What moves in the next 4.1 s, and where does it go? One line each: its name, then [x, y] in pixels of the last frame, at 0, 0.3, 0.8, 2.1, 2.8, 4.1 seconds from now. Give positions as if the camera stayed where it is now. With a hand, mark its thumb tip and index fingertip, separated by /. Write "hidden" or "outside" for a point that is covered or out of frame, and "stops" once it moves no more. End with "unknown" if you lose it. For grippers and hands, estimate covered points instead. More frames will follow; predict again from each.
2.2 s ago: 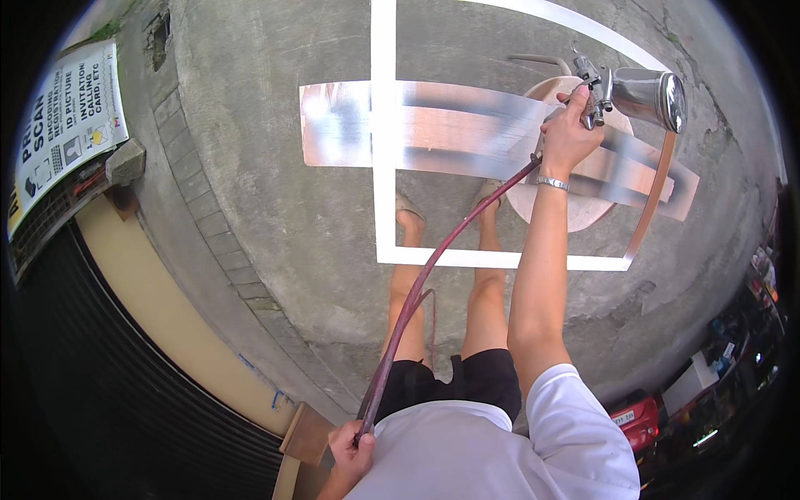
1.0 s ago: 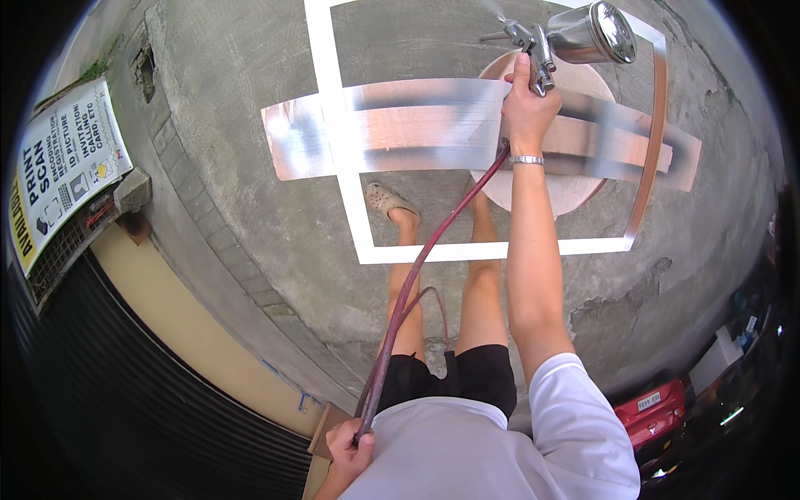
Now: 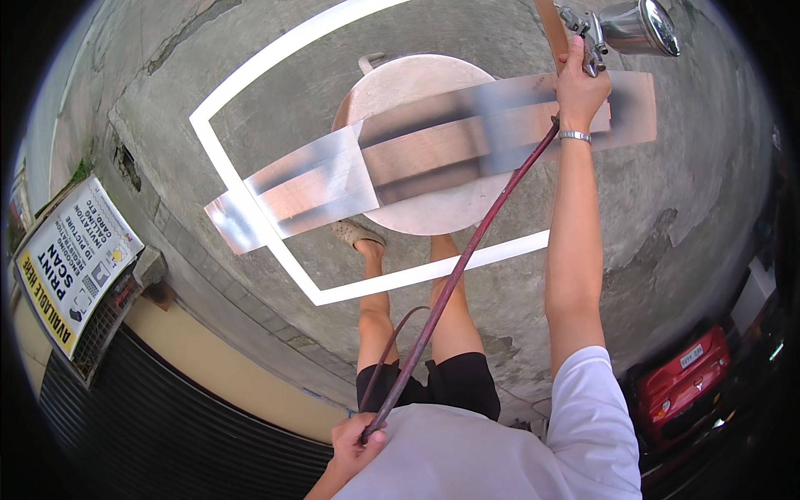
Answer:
metal paint spray gun with cup: [605, 32] [622, 35] [412, 40] [239, 75] [234, 79] [657, 2]
dark red air hose: [452, 280] [456, 276] [323, 322] [232, 337] [245, 336] [495, 296]
left hand: [388, 431]/[380, 422] [391, 433]/[381, 426] [338, 464]/[328, 454] [272, 451]/[275, 448] [293, 457]/[294, 454] [399, 451]/[389, 441]
right hand: [572, 38]/[565, 51] [586, 33]/[578, 52] [383, 77]/[396, 91] [235, 110]/[263, 117] [226, 116]/[257, 108] [626, 4]/[626, 30]

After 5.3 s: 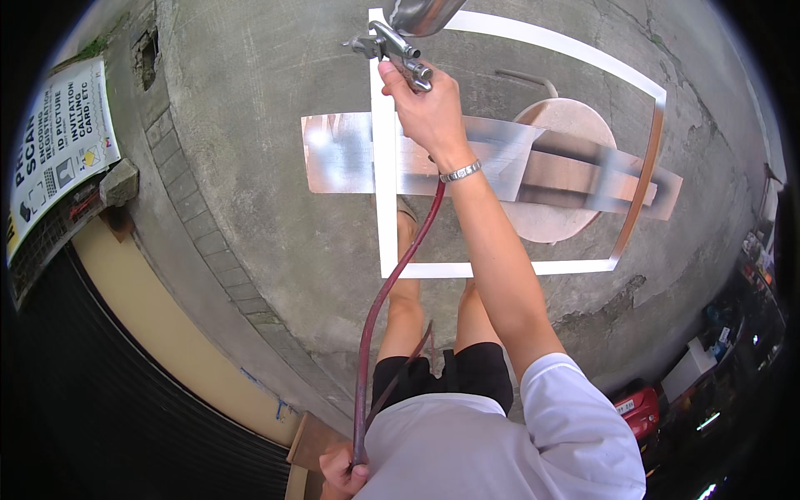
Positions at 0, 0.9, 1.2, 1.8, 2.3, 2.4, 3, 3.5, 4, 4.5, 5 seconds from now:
metal paint spray gun with cup: [398, 37] [684, 127] [708, 159] [639, 121] [451, 83] [442, 86] [664, 137] [711, 181] [675, 110] [517, 196] [477, 270]
dark red air hose: [376, 306] [601, 284] [619, 284] [534, 296] [397, 330] [399, 332] [561, 292] [587, 269] [533, 327] [464, 383] [467, 398]
left hand: [366, 466]/[361, 462] [504, 431]/[491, 426] [530, 418]/[521, 410] [445, 453]/[423, 449] [374, 463]/[366, 466] [374, 462]/[366, 466] [483, 419]/[463, 421] [506, 374]/[490, 384] [451, 400]/[441, 404] [394, 439]/[396, 439] [382, 437]/[387, 442]
right hand: [384, 68]/[396, 84] [669, 127]/[658, 140] [693, 154]/[682, 160] [618, 129]/[604, 139] [433, 115]/[439, 127] [428, 121]/[436, 131] [643, 137]/[634, 144] [693, 176]/[683, 173] [662, 128]/[643, 133] [508, 223]/[511, 221] [483, 298]/[490, 288]

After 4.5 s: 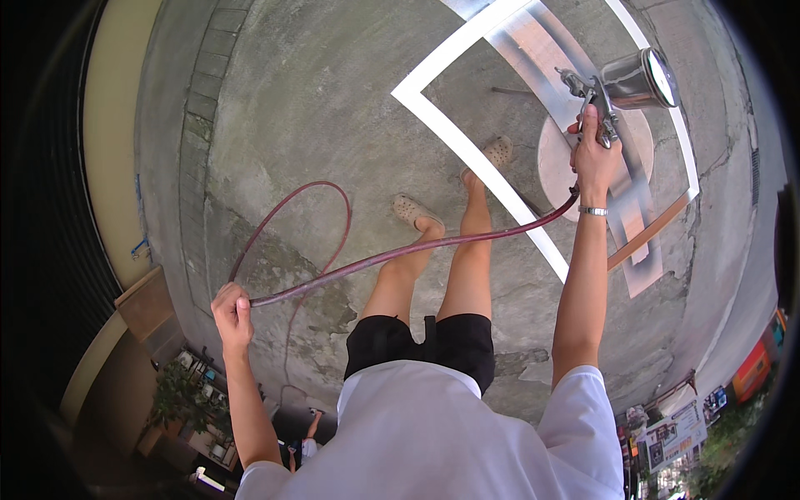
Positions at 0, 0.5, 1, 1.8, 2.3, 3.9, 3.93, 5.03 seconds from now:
metal paint spray gun with cup: [606, 92] [517, 133] [649, 10] [543, 84] [542, 67] [459, 138] [467, 138] [595, 43]
dark red air hose: [419, 246] [400, 278] [535, 119] [420, 217] [435, 210] [381, 271] [385, 270] [498, 155]
left hand: [243, 292]/[241, 302] [232, 273]/[230, 293] [352, 229]/[329, 251] [245, 237]/[244, 266] [257, 243]/[251, 271] [243, 259]/[237, 285] [246, 259]/[240, 284] [302, 206]/[287, 243]
right hand: [586, 106]/[575, 121] [506, 162]/[511, 167] [634, 14]/[631, 30] [530, 117]/[539, 126] [534, 93]/[544, 102] [455, 167]/[470, 167] [460, 169]/[475, 169] [582, 55]/[580, 69]

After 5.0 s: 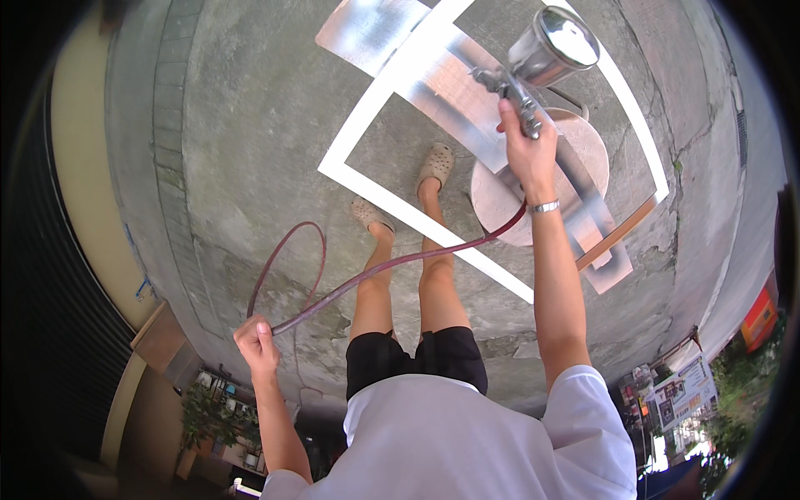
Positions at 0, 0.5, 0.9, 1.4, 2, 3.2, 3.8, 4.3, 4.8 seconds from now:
metal paint spray gun with cup: [521, 79] [439, 269] [535, 415] [509, 452] [480, 450] [508, 363] [508, 351] [444, 324] [377, 277]
dark red air hose: [398, 261] [354, 337] [381, 374] [384, 406] [372, 407] [395, 349] [398, 335] [321, 307] [263, 276]
left hand: [261, 318]/[260, 337] [255, 315]/[251, 331] [279, 302]/[269, 306] [309, 324]/[290, 320] [297, 331]/[283, 326] [290, 271]/[261, 274] [286, 272]/[261, 279] [208, 226]/[188, 240] [168, 204]/[155, 221]
right hand: [501, 103]/[504, 113] [423, 303]/[431, 287] [504, 420]/[502, 402] [489, 454]/[485, 435] [470, 448]/[461, 435] [495, 359]/[487, 354] [495, 345]/[484, 341] [421, 323]/[416, 320] [349, 284]/[352, 285]

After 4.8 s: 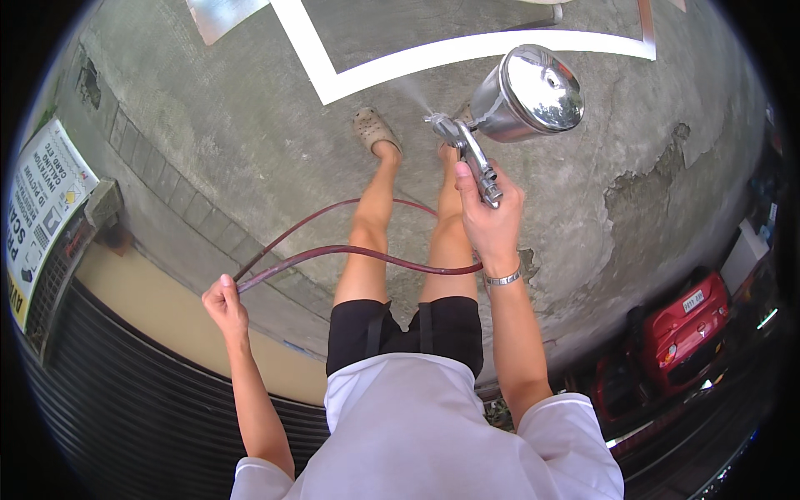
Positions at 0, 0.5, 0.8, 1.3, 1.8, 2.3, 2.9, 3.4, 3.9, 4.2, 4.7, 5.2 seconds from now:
metal paint spray gun with cup: [480, 129] [379, 163] [514, 124] [392, 151] [543, 118] [679, 108] [688, 104] [715, 107] [653, 89] [615, 83] [508, 78] [390, 113]
dark red air hose: [359, 250] [321, 268] [339, 246] [302, 260] [380, 233] [554, 170] [594, 176] [608, 149] [543, 181] [477, 196] [357, 233] [295, 257]
left hand: [224, 272]/[230, 299] [211, 278]/[219, 304] [221, 272]/[226, 297] [199, 278]/[207, 304] [229, 257]/[231, 287] [364, 216]/[337, 253] [382, 197]/[357, 239] [430, 200]/[397, 237] [321, 211]/[306, 250] [271, 232]/[265, 270] [215, 262]/[219, 288] [188, 270]/[197, 296]
right hand: [456, 166]/[466, 169] [365, 204]/[385, 197] [476, 152]/[481, 167] [371, 196]/[387, 198] [514, 142]/[512, 154] [661, 110]/[650, 116] [677, 109]/[662, 118] [698, 97]/[687, 112] [640, 100]/[629, 118] [597, 96]/[589, 118] [484, 107]/[486, 128] [367, 152]/[383, 163]

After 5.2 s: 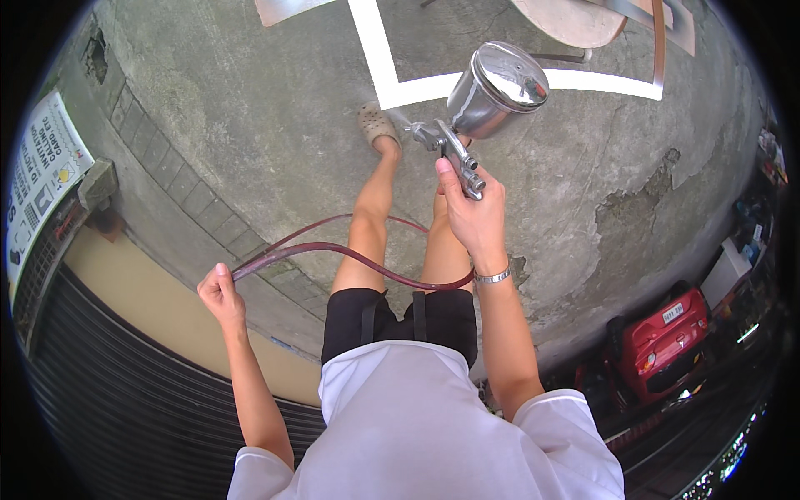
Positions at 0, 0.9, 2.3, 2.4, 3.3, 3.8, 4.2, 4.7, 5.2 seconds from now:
metal paint spray gun with cup: [460, 131] [458, 138] [700, 165] [690, 163] [518, 155] [472, 169] [647, 145] [707, 185] [765, 184]
dark red air hose: [352, 254] [334, 242] [606, 168] [598, 173] [411, 235] [409, 250] [535, 205] [613, 197] [684, 207]
left hand: [219, 262]/[225, 289] [203, 255]/[212, 283] [464, 203]/[429, 235] [452, 201]/[417, 234] [257, 241]/[250, 276] [269, 241]/[258, 275] [369, 241]/[342, 272] [472, 208]/[437, 227] [575, 180]/[545, 183]
right hand: [440, 164]/[444, 174] [432, 165]/[436, 180] [689, 150]/[675, 152] [680, 153]/[666, 153] [500, 175]/[492, 184] [467, 199]/[466, 205] [633, 144]/[618, 153] [697, 180]/[682, 176] [760, 191]/[747, 187]

